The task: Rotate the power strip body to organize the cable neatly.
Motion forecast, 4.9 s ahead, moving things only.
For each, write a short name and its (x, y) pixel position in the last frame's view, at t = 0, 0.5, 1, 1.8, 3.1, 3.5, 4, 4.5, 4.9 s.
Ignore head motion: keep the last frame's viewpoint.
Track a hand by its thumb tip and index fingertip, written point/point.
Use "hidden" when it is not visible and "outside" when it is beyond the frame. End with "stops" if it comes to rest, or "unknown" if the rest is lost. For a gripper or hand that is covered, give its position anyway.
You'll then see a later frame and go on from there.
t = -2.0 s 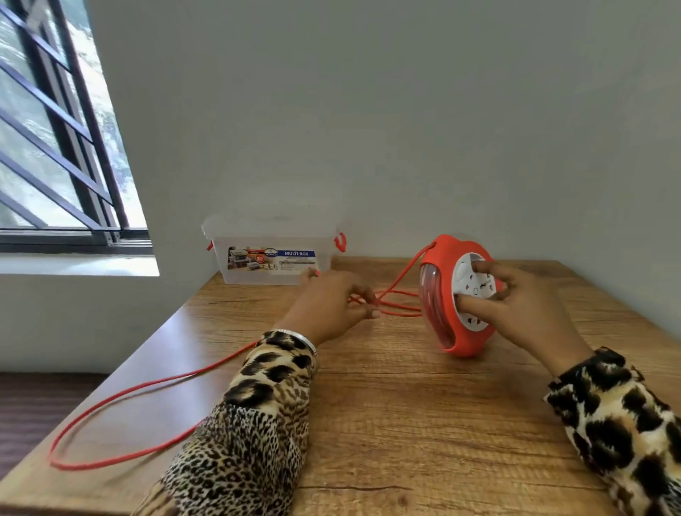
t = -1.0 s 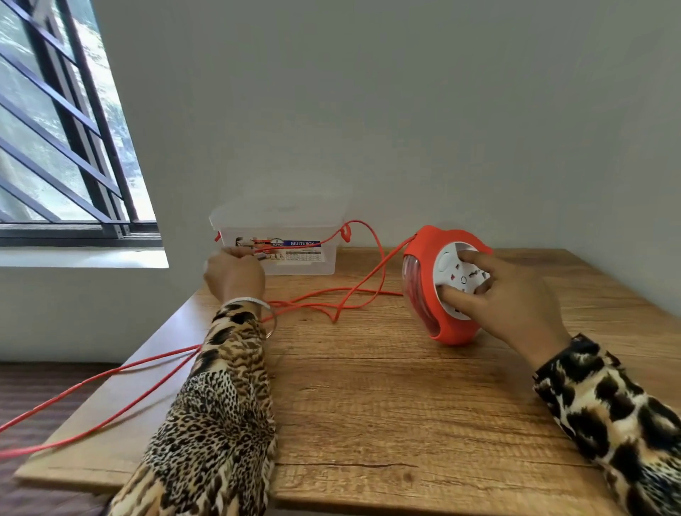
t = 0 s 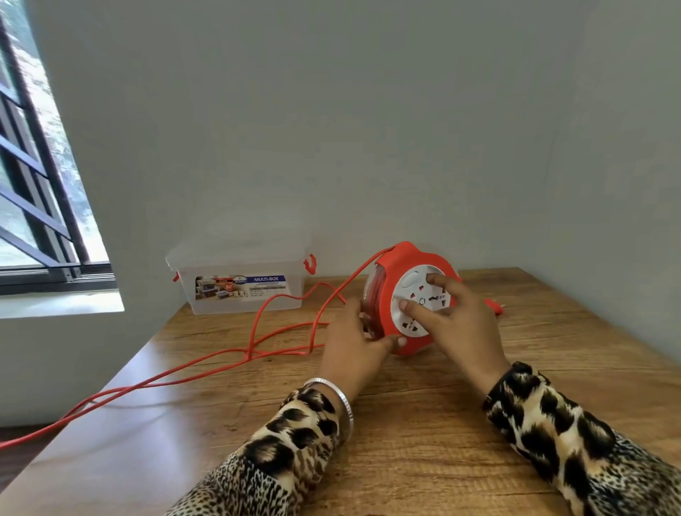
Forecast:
red and white extension cord reel: (412, 298) (422, 293) (382, 302) (400, 299) (386, 304) (392, 304) (394, 299) (415, 293) (419, 293)
left hand: (406, 340)/(380, 310) (407, 336)/(385, 309) (355, 286)/(347, 273) (376, 306)/(359, 269) (350, 291)/(342, 267) (361, 299)/(353, 264) (370, 299)/(359, 261) (398, 319)/(386, 284) (404, 331)/(394, 290)
right hand: (401, 298)/(423, 278) (441, 295)/(430, 307) (411, 316)/(387, 301) (393, 319)/(395, 269) (413, 328)/(376, 316) (419, 325)/(379, 309) (402, 321)/(386, 285) (419, 280)/(424, 290) (427, 278)/(418, 301)

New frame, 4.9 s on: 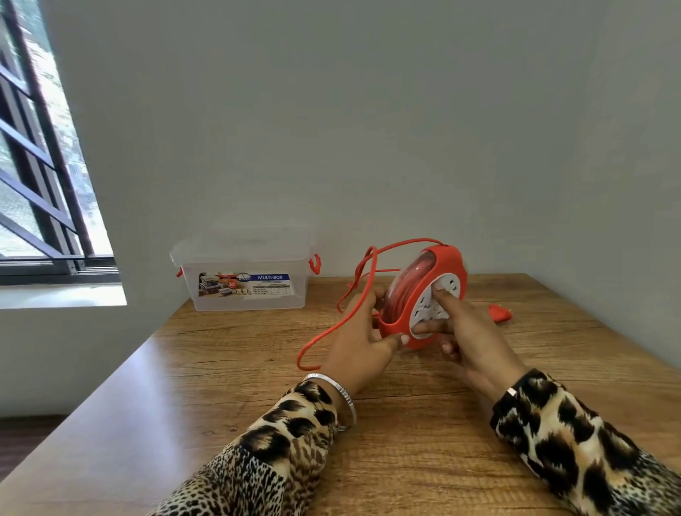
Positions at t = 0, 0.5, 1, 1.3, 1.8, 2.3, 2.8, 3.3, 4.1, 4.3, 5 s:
red and white extension cord reel: (426, 297) (422, 309) (457, 348) (477, 359) (479, 379) (477, 378) (400, 337) (384, 321) (399, 307) (401, 303) (413, 280)
left hand: (409, 335)/(401, 292) (382, 312)/(380, 298) (325, 286)/(320, 297) (340, 349)/(335, 334) (328, 325)/(333, 326) (281, 317)/(279, 317) (385, 323)/(372, 318) (357, 275)/(348, 299) (384, 279)/(364, 285) (390, 284)/(369, 275) (397, 290)/(377, 268)
right hand: (434, 282)/(425, 305) (435, 294)/(452, 275) (455, 319)/(463, 314) (476, 332)/(481, 328) (465, 339)/(460, 340) (463, 339)/(457, 338) (421, 307)/(429, 298) (401, 346)/(366, 329) (387, 332)/(387, 281) (383, 326)/(402, 282) (412, 304)/(401, 301)

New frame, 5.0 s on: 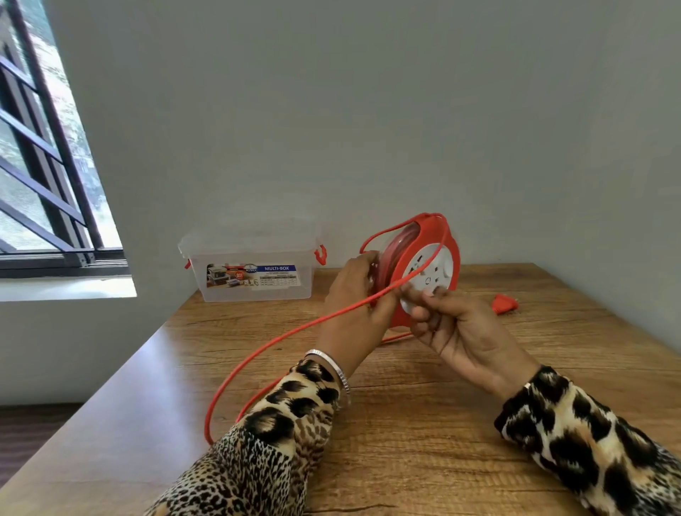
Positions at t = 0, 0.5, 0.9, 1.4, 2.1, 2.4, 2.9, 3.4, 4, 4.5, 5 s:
red and white extension cord reel: (419, 269) (404, 300) (407, 294) (421, 279) (466, 343) (480, 346) (443, 303) (422, 276) (396, 270) (368, 283) (385, 281)
left hand: (403, 280)/(383, 258) (380, 278)/(377, 274) (392, 286)/(382, 274) (399, 279)/(385, 265) (335, 234)/(361, 234) (265, 285)/(278, 272) (383, 292)/(385, 315) (403, 292)/(389, 270) (374, 279)/(362, 254) (351, 273)/(348, 255) (365, 299)/(351, 259)
right hand: (418, 293)/(407, 291) (424, 322)/(390, 299) (443, 328)/(393, 297) (408, 297)/(424, 252) (474, 360)/(438, 315) (488, 363)/(451, 315) (435, 320)/(427, 266) (400, 282)/(429, 245) (409, 270)/(397, 279) (391, 304)/(355, 271) (394, 300)/(373, 269)

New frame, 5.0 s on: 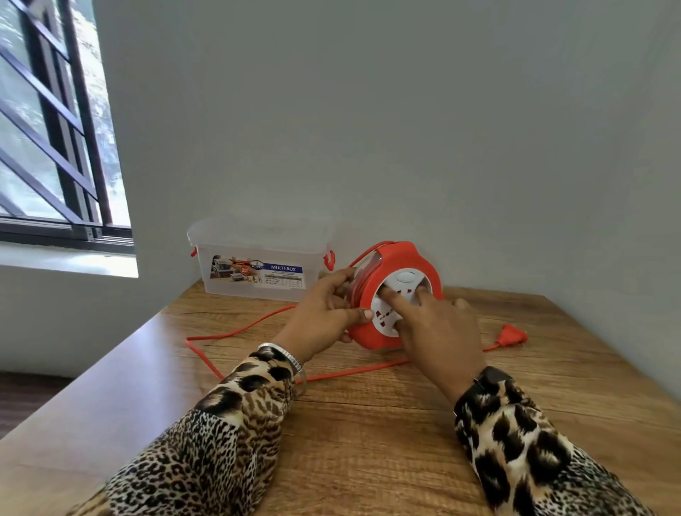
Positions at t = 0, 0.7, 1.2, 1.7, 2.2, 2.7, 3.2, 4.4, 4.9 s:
red and white extension cord reel: (395, 296) (421, 288) (385, 286) (398, 287) (388, 292) (398, 288) (411, 272) (406, 307) (402, 304)
left hand: (372, 312)/(363, 269) (394, 310)/(382, 268) (356, 296)/(345, 257) (370, 297)/(362, 251) (367, 292)/(359, 257) (373, 294)/(366, 260) (377, 291)/(365, 254) (331, 254)/(349, 268) (303, 257)/(323, 263)
right hand: (401, 317)/(384, 283) (427, 287)/(414, 296) (409, 324)/(371, 297) (413, 306)/(379, 290) (410, 311)/(375, 289) (419, 314)/(386, 284) (419, 279)/(461, 239) (428, 291)/(443, 251) (436, 283)/(442, 250)

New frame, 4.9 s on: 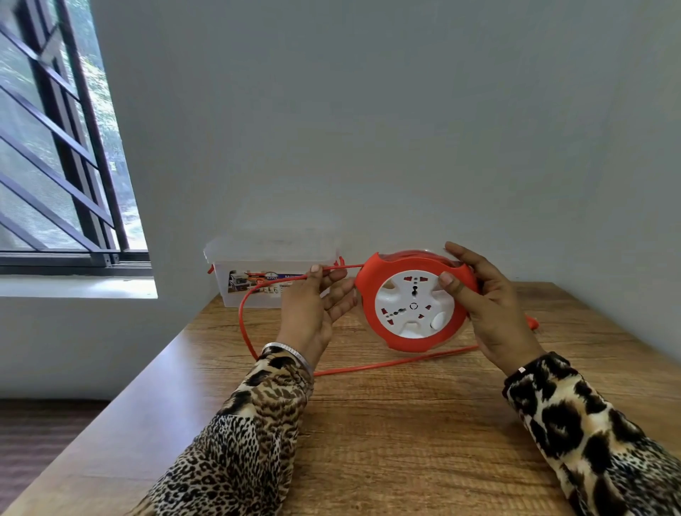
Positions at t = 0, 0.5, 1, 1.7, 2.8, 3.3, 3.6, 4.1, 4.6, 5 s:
red and white extension cord reel: (414, 301) (406, 298) (414, 291) (399, 283) (416, 277) (398, 292) (441, 274) (440, 285) (410, 305) (419, 301)
left hand: (316, 265)/(335, 269) (302, 264)/(321, 265) (348, 262)/(361, 271) (376, 288)/(367, 271) (386, 282)/(377, 266) (377, 285)/(371, 263) (408, 318)/(408, 304) (332, 338)/(319, 343) (330, 304)/(334, 310) (414, 319)/(398, 300)
right hand: (445, 279)/(447, 247) (440, 277)/(445, 245) (456, 267)/(453, 254) (407, 315)/(392, 269) (431, 290)/(433, 287) (418, 323)/(384, 293) (457, 295)/(431, 265) (456, 302)/(428, 275) (427, 318)/(399, 289) (433, 313)/(415, 281)

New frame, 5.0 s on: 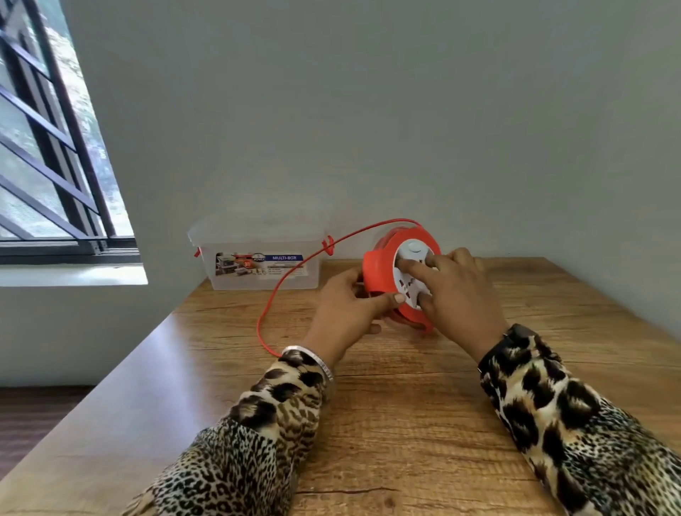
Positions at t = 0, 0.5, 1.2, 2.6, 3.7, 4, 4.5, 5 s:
red and white extension cord reel: (405, 277) (422, 261) (396, 277) (411, 276) (380, 288) (380, 286) (387, 281) (389, 284)
left hand: (399, 295)/(384, 277) (405, 295)/(393, 261) (374, 283)/(368, 270) (396, 285)/(382, 252) (352, 275)/(358, 254) (354, 278)/(355, 257) (359, 281)/(353, 257) (359, 287)/(358, 269)
right hand: (420, 288)/(402, 257) (420, 259)/(428, 254) (419, 282)/(399, 267) (406, 268)/(410, 260) (414, 303)/(371, 298) (412, 291)/(364, 284) (392, 294)/(370, 262) (397, 297)/(370, 263)

